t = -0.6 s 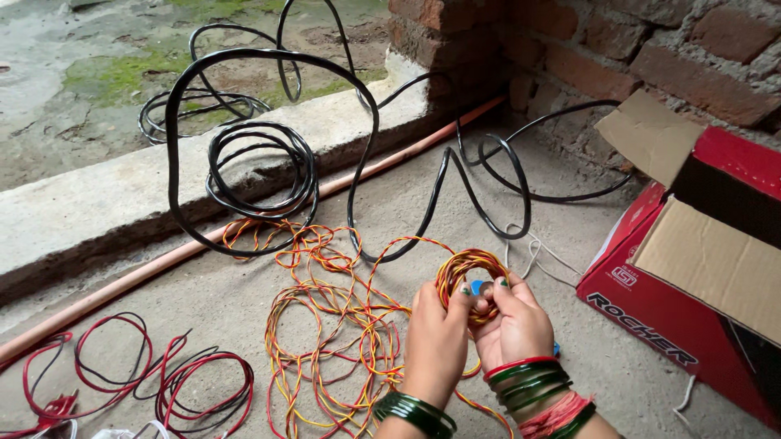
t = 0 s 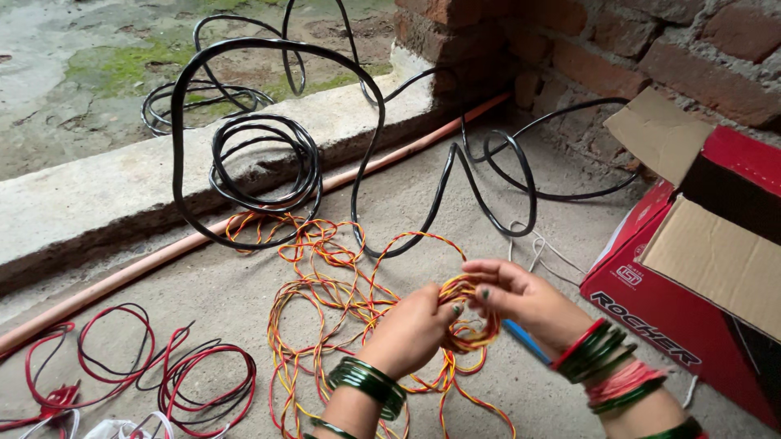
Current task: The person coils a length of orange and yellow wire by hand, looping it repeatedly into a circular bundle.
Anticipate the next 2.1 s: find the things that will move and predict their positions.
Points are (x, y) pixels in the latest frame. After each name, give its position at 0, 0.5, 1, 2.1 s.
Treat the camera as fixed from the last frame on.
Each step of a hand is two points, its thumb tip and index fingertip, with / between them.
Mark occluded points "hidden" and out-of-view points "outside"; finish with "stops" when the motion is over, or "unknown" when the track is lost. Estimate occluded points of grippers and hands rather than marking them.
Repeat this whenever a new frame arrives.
orange and yellow twisted wire: (467, 312) (465, 320) (464, 283) (456, 301)
left hand: (457, 308)/(440, 313) (454, 312)/(446, 312) (452, 291)/(430, 287) (443, 295)/(429, 289)
right hand: (482, 293)/(464, 272) (478, 307)/(452, 284) (489, 275)/(479, 250) (466, 291)/(448, 280)

